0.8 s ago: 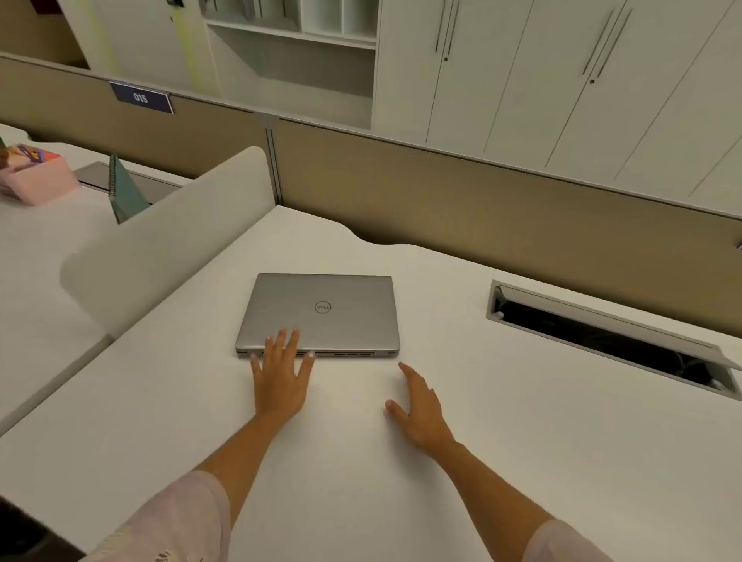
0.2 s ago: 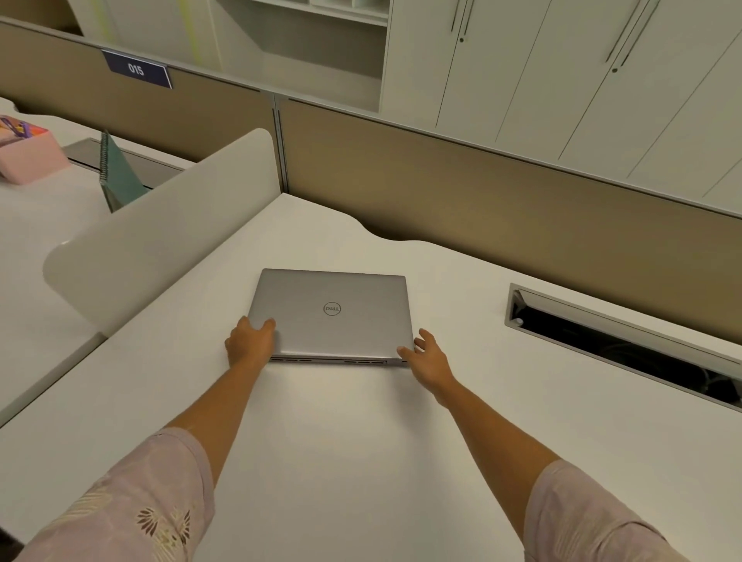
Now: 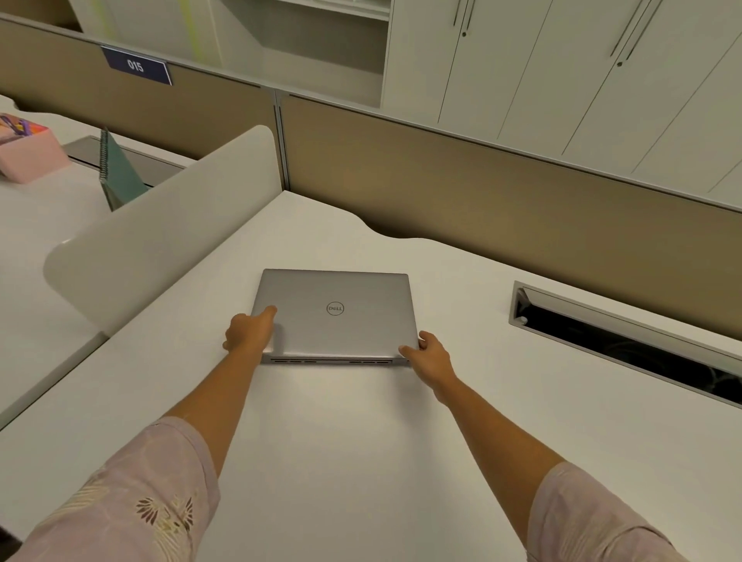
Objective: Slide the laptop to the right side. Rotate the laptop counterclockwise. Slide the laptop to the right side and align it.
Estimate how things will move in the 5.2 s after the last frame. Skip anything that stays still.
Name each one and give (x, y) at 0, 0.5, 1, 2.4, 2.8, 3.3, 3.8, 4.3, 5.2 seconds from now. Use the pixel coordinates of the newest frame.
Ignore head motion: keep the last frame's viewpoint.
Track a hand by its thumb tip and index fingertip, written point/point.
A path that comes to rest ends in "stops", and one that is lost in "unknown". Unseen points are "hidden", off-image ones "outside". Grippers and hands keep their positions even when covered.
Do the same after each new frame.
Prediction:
silver Dell laptop: (334, 313) (348, 336) (397, 383) (488, 458) (484, 459) (500, 474) (495, 473) (497, 474) (491, 473)
left hand: (274, 309)/(253, 324) (297, 337)/(258, 363) (340, 372)/(297, 379) (437, 447)/(375, 395) (460, 447)/(384, 448) (487, 413)/(417, 383) (490, 418)/(454, 364) (473, 486)/(445, 413) outside/(404, 483)
right hand: (403, 348)/(411, 338) (430, 362)/(433, 365) (477, 416)/(504, 432) (556, 450)/(576, 424) (543, 455)/(567, 438) (547, 516)/(590, 536) (529, 560)/outside (547, 431)/(559, 411) (523, 408)/(551, 389)

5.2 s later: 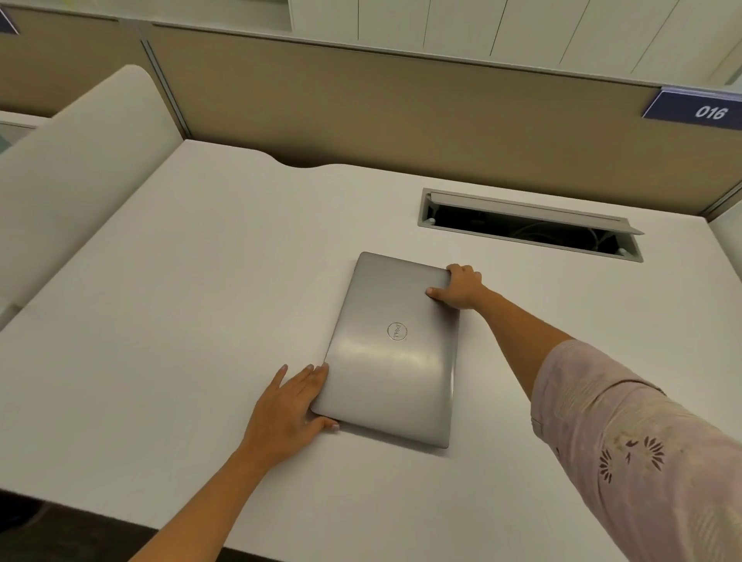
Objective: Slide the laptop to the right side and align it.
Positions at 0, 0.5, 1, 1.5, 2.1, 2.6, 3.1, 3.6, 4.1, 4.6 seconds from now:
silver Dell laptop: (395, 340) (407, 337) (412, 336) (412, 339) (420, 328) (439, 334) (439, 333) (441, 330) stops
left hand: (340, 422)/(325, 364) (325, 385)/(339, 332) (335, 379)/(308, 346) (361, 319)/(372, 334) (361, 266)/(358, 288) (390, 259)/(378, 282) (414, 360)/(396, 302) (399, 376)/(395, 339) (399, 367)/(391, 338) (403, 411)/(402, 366)
right hand: (426, 288)/(453, 270) (454, 303)/(491, 291) (464, 307)/(493, 293) (461, 314)/(489, 303) (475, 337)/(506, 349) (498, 364)/(521, 384) (478, 374)/(506, 332) (473, 389)/(474, 348) (473, 382)/(475, 343) (459, 429)/(466, 386)

